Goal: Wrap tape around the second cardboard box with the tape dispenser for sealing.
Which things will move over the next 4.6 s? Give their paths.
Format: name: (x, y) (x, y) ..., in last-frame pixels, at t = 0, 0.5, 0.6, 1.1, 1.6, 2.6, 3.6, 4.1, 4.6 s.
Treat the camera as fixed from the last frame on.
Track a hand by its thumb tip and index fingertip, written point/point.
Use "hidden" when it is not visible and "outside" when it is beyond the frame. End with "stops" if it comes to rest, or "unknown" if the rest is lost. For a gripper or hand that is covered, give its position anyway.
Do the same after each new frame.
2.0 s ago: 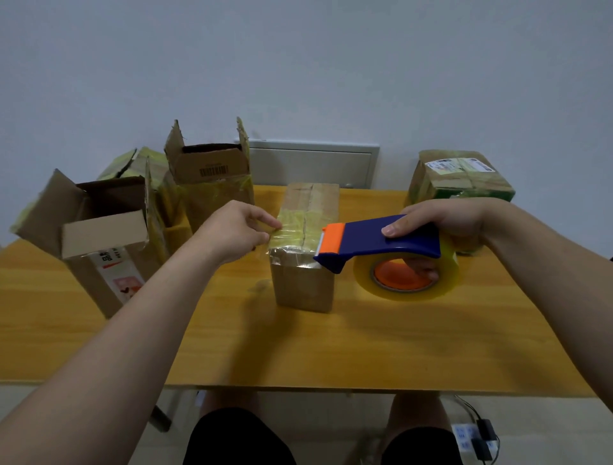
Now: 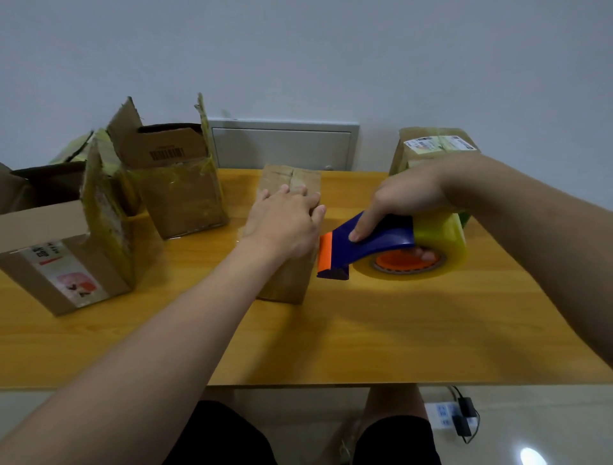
blue and orange tape dispenser: (395, 244) (385, 234) (383, 232) (382, 246) (388, 223) (308, 135) (272, 149) (292, 147) (312, 153)
left hand: (321, 202)/(319, 192) (315, 209)/(310, 211) (312, 209)/(306, 211) (314, 201)/(312, 207) (314, 223)/(306, 187) (292, 209)/(297, 208) (237, 211)/(248, 199) (308, 237)/(281, 229) (276, 210)/(280, 230)

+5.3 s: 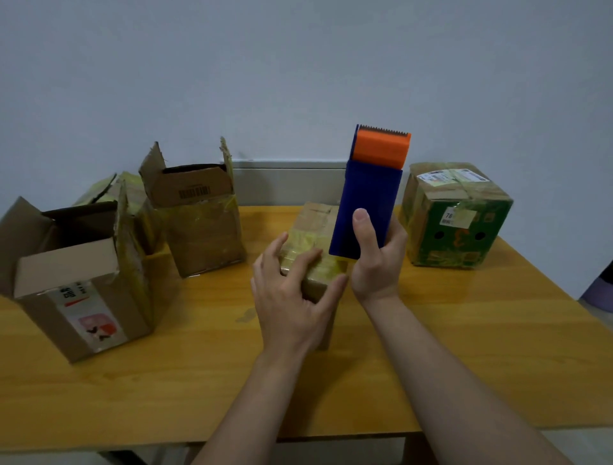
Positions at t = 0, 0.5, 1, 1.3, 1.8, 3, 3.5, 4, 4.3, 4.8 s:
blue and orange tape dispenser: (369, 197) (432, 207) (443, 235) (440, 250) (472, 283) (452, 301) (493, 306) (479, 279) (472, 277) (473, 286)
small narrow cardboard box: (314, 271) (325, 277) (348, 297) (344, 287) (333, 289) stops
left hand: (339, 269)/(319, 251) (299, 292)/(307, 249) (376, 273)/(351, 243) (378, 290)/(349, 237) (372, 214)/(375, 235) (357, 258)/(352, 248) (324, 237)/(313, 233) (304, 256)/(295, 264) (304, 275)/(297, 282) (309, 286)/(291, 287)
right hand: (357, 211)/(348, 209) (434, 207)/(420, 205) (443, 234)/(429, 249) (450, 241)/(428, 262) (494, 249)/(428, 262) (483, 280)/(414, 288) (521, 275)/(456, 287) (498, 261)/(448, 276) (479, 262)/(447, 275) (471, 269)/(464, 290)

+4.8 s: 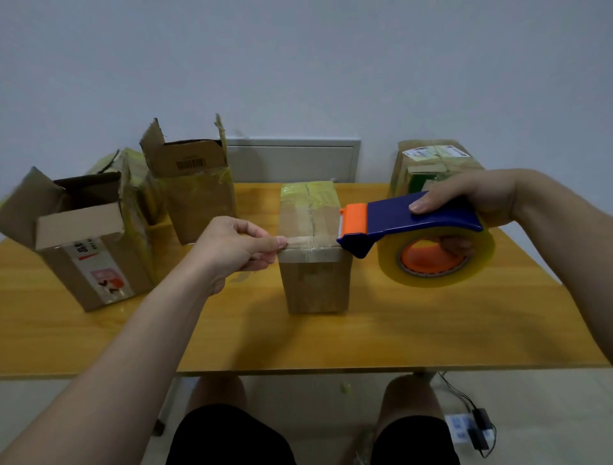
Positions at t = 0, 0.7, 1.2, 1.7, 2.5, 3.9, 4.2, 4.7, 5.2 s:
blue and orange tape dispenser: (421, 236) (412, 243) (424, 242) (429, 260) (425, 260) (469, 240) (469, 236) (442, 230) (409, 262)
left hand: (287, 241)/(274, 245) (285, 242)/(292, 204) (350, 213)/(337, 205) (359, 218)/(353, 202) (368, 236)/(354, 203) (368, 232)/(358, 204) (372, 236)/(359, 204) (357, 227)/(356, 203) (354, 227)/(350, 200)
right hand: (416, 218)/(418, 243) (416, 227)/(397, 247) (429, 224)/(404, 243) (434, 240)/(407, 262) (434, 243)/(407, 266) (472, 227)/(459, 245) (456, 228)/(449, 237) (388, 241)/(424, 239) (357, 268)/(376, 248)

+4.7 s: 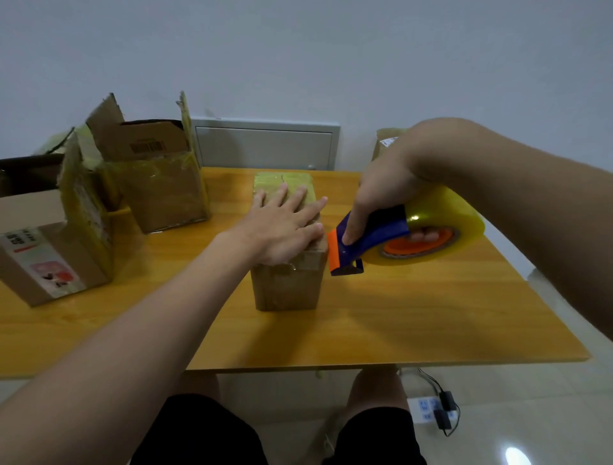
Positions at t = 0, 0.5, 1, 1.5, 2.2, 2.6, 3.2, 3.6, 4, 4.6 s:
blue and orange tape dispenser: (404, 230) (374, 260) (352, 189) (303, 146) (358, 169) (349, 219) (334, 232) (338, 234) (338, 233) (345, 232)
small narrow cardboard box: (286, 244) (286, 244) (286, 244) (281, 237) (284, 235) (285, 232) (279, 234) (280, 233) (277, 229) (273, 225)
left hand: (323, 222)/(325, 196) (321, 221)/(319, 192) (317, 222)/(297, 231) (269, 212)/(276, 206) (294, 207)/(296, 177) (340, 234)/(311, 225) (281, 209)/(273, 195) (249, 210)/(270, 201) (315, 231)/(298, 218) (307, 239)/(284, 196)
right hand: (349, 240)/(386, 239) (321, 265)/(342, 244) (318, 176)/(360, 190) (299, 148)/(295, 154) (348, 165)/(345, 177) (342, 219)/(332, 229) (323, 233)/(320, 239) (325, 235)/(322, 244) (325, 235)/(321, 240) (324, 231)/(330, 237)

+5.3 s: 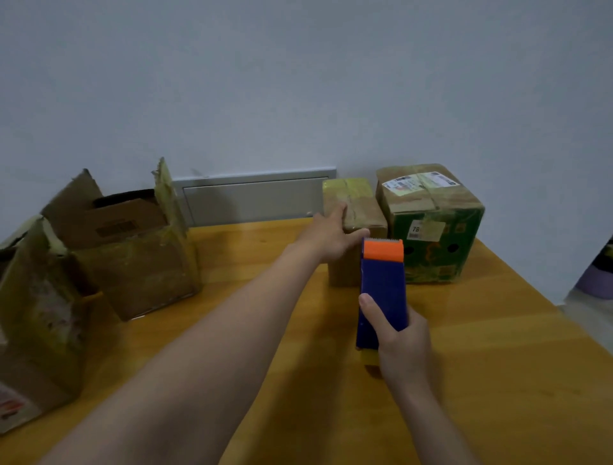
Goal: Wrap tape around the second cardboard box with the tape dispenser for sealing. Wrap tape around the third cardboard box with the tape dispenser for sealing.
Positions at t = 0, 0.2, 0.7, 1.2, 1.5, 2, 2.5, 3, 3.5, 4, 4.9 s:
blue and orange tape dispenser: (382, 297) (376, 291) (284, 308) (335, 276) (326, 273) (368, 242) (360, 258) (362, 185) (278, 253) (273, 256) (318, 267)
small narrow cardboard box: (353, 228) (316, 235) (316, 235) (316, 235) (316, 235) (316, 235) (316, 235) (316, 235) hidden hidden hidden
worn cardboard box with barcode flap: (129, 251) (129, 251) (138, 253) (197, 314) (186, 314) (239, 346) (249, 337) (255, 346) (289, 361) stops
left hand: (368, 231)/(343, 202) (312, 213)/(297, 183) (136, 222)/(145, 214) (208, 184)/(203, 188) (91, 210)/(121, 246) (176, 309)/(165, 327) (201, 281)/(167, 234) (198, 289)/(207, 289) (220, 297)/(227, 292) (179, 206)/(216, 225) (232, 255)/(251, 259)
right hand: (363, 295)/(368, 296) (358, 296)/(360, 296) (259, 310)/(272, 311) (288, 288)/(317, 283) (275, 291)/(314, 275) (334, 274)/(364, 267) (333, 275)/(351, 277) (325, 199)/(346, 197) (278, 241)/(278, 254) (287, 258)/(272, 244) (334, 226)/(275, 244)

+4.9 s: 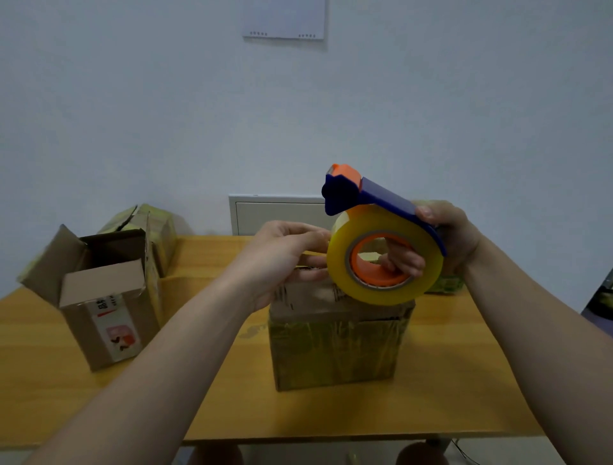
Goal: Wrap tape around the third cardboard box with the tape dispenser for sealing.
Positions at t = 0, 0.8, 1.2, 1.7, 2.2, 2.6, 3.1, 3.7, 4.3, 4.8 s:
blue and orange tape dispenser: (381, 238) (379, 243) (381, 255) (383, 250) (348, 231) (338, 232) (338, 230) (362, 241) (348, 241) (346, 244)
left hand: (324, 233)/(333, 238) (321, 255)/(321, 242) (311, 240)/(316, 237) (303, 253)/(314, 251) (281, 243)/(285, 243) (270, 253)/(274, 249) (267, 254)/(266, 256) (282, 253)/(280, 256) (271, 279)/(272, 276) (279, 276)/(281, 268)
right hand: (395, 214)/(354, 226) (395, 222)/(350, 231) (394, 224)/(359, 250) (410, 225)/(368, 238) (341, 209)/(337, 228) (325, 200)/(326, 236) (324, 196)/(323, 230) (349, 220)/(348, 243) (332, 223)/(335, 246) (331, 228)/(332, 249)

